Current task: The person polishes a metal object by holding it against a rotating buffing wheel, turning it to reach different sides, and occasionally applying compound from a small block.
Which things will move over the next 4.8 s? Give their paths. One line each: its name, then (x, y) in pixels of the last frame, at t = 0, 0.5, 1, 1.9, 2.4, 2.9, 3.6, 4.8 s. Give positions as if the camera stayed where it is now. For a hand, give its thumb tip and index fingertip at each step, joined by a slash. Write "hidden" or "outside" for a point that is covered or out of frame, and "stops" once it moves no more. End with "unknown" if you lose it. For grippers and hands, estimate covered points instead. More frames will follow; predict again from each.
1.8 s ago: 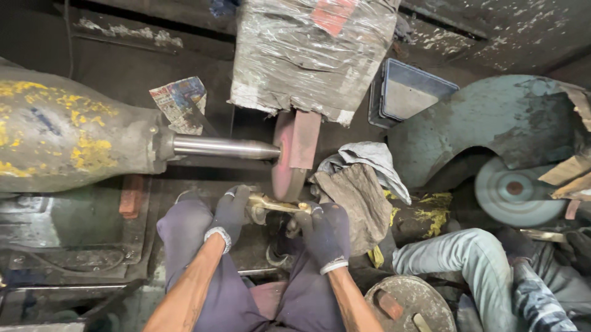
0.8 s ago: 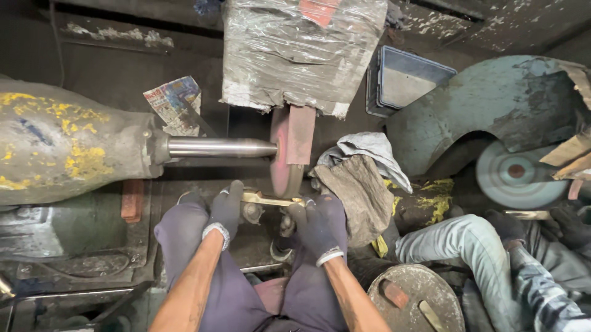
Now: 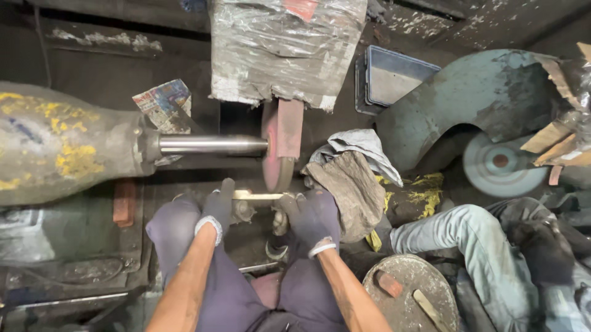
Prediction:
brass handle: (260, 196) (257, 239) (250, 204) (260, 198) (251, 199) (251, 199) (247, 199) (308, 263)
left hand: (230, 178)/(238, 195) (219, 250)/(219, 220) (223, 213)/(227, 189) (236, 199)/(237, 184) (229, 195)/(223, 181) (232, 193)/(231, 185) (228, 194)/(230, 193) (252, 289)/(253, 266)
right hand: (286, 210)/(279, 203) (294, 238)/(297, 205) (273, 208)/(266, 207) (281, 201)/(272, 201) (272, 201)/(266, 200) (272, 197)/(263, 202) (273, 196)/(264, 205) (303, 297)/(290, 270)

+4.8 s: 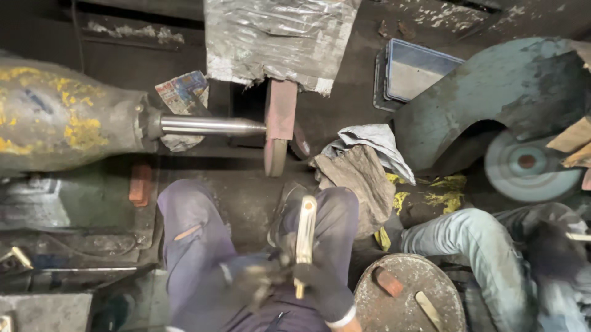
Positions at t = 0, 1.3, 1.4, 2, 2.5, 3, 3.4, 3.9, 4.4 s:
brass handle: (305, 240) (287, 192) (285, 192) (273, 259) (268, 207) (276, 192) (274, 200) (285, 262) (287, 259)
left hand: (249, 260)/(253, 239) (265, 173)/(274, 176) (264, 172)/(272, 175) (270, 214)/(289, 205) (266, 181)/(275, 185) (269, 171)/(275, 176) (266, 181)/(272, 191) (273, 218)/(291, 220) (275, 216)/(288, 213)
right hand: (297, 272)/(287, 245) (278, 183)/(272, 185) (273, 182)/(266, 186) (256, 301)/(254, 261) (266, 209)/(250, 203) (274, 181)/(262, 179) (259, 209)/(252, 202) (282, 291)/(261, 275) (296, 288)/(271, 278)

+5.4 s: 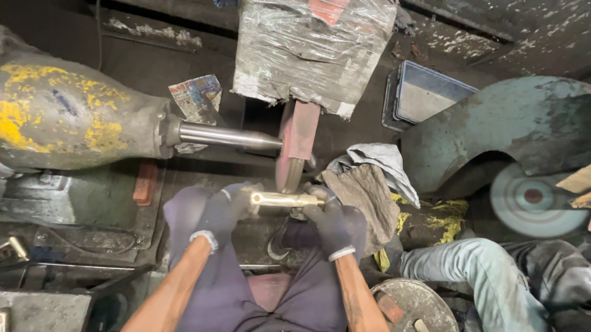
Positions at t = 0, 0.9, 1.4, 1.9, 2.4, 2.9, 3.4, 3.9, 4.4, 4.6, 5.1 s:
brass handle: (284, 199) (288, 198) (287, 196) (279, 194) (275, 193) (291, 196) (292, 207) (280, 192) (265, 192) (272, 198) (280, 288)
left hand: (248, 196)/(255, 199) (260, 186)/(268, 194) (257, 187)/(264, 195) (250, 185)/(254, 193) (244, 189)/(251, 193) (264, 185)/(270, 190) (260, 192)/(273, 198) (241, 185)/(247, 178) (240, 182)/(248, 191) (243, 186)/(255, 193) (277, 232)/(291, 221)
right hand: (306, 208)/(310, 191) (314, 204)/(313, 193) (316, 195)/(313, 191) (306, 208)/(306, 189) (306, 210)/(303, 190) (321, 192)/(319, 189) (322, 220)/(322, 204) (299, 198)/(300, 184) (296, 192)/(294, 191) (301, 197)/(300, 204) outside/(262, 297)

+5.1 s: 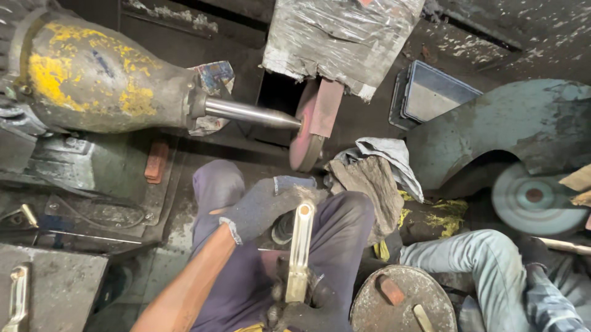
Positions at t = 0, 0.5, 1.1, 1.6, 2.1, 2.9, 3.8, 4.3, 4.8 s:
brass handle: (300, 251) (291, 238) (148, 227) hidden hidden hidden hidden hidden hidden
brass handle: (423, 319) (423, 319) (423, 319) (423, 319) outside (378, 283) (295, 189) (304, 179) (308, 187)
reddish polishing compound block: (390, 290) (390, 290) (390, 290) (390, 290) (390, 290) hidden (365, 254) (297, 190) (369, 216)
left hand: (303, 196)/(314, 190) (255, 235)/(262, 240) (162, 258)/(152, 254) (224, 237)/(216, 231) (317, 298)/(314, 289) (333, 263)/(346, 260) (266, 175)/(275, 169) (275, 167)/(282, 164) (275, 174)/(285, 170)
right hand: (285, 315)/(281, 262) (278, 299)/(276, 254) (234, 287)/(225, 249) (353, 291)/(375, 269) (430, 319)/(427, 316) (421, 300)/(424, 263) (368, 269)/(363, 242) (304, 187)/(297, 185) (379, 233)/(369, 208)

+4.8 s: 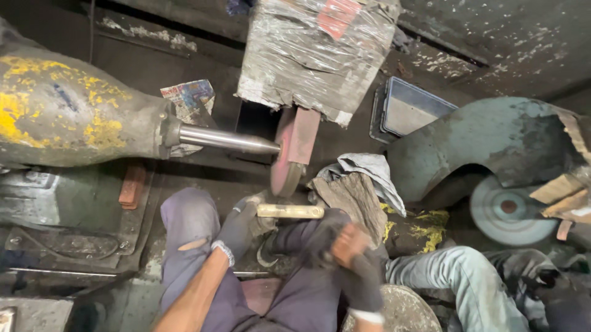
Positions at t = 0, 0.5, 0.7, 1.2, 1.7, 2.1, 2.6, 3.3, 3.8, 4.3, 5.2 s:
brass handle: (289, 211) (307, 241) (308, 229) (292, 198) (278, 199) (293, 198) (321, 251) (268, 204) (270, 193) stops
reddish polishing compound block: (348, 243) (364, 299) (369, 318) stops
left hand: (254, 202)/(264, 196) (262, 228)/(280, 220) (265, 225)/(281, 219) (260, 212)/(271, 208) (259, 209)/(268, 212) (259, 207)/(272, 200) (268, 281)/(279, 258) (252, 203)/(254, 175) (259, 182)/(260, 169) (262, 175)/(262, 172) (264, 174)/(264, 173)
right hand: (358, 261)/(349, 234) (347, 277)/(345, 265) (325, 231)/(331, 207) (305, 191)/(310, 178) (298, 178)/(298, 174) (311, 202)/(323, 182) (289, 277)/(300, 255) (281, 224)/(288, 204) (279, 217)/(281, 206) (278, 212)/(277, 214) (279, 215)/(275, 217)

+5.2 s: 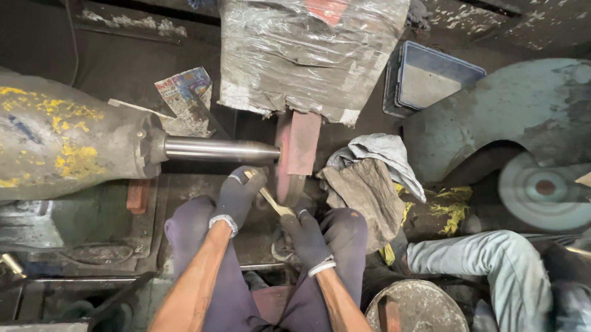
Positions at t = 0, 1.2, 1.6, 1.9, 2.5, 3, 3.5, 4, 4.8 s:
brass handle: (270, 198) (278, 282) (281, 289) (285, 262) (273, 221) (273, 199) (274, 207) (289, 237) (273, 213)
reddish polishing compound block: (390, 314) (390, 314) (390, 314) (386, 311) (378, 303) (278, 220) (320, 219) (345, 253) (397, 320)
left hand: (262, 177)/(264, 174) (238, 310)/(245, 252) (242, 308)/(240, 258) (243, 272)/(240, 251) (246, 221)/(241, 218) (255, 201)/(253, 186) (254, 210)/(254, 192) (254, 241)/(259, 218) (250, 226)/(255, 203)
right hand: (284, 218)/(281, 218) (310, 287)/(308, 247) (317, 283)/(327, 262) (365, 304)/(379, 292) (372, 323)/(374, 285) (274, 224)/(270, 219) (314, 244)/(322, 240) (402, 303)/(409, 284) (304, 209)/(297, 196)

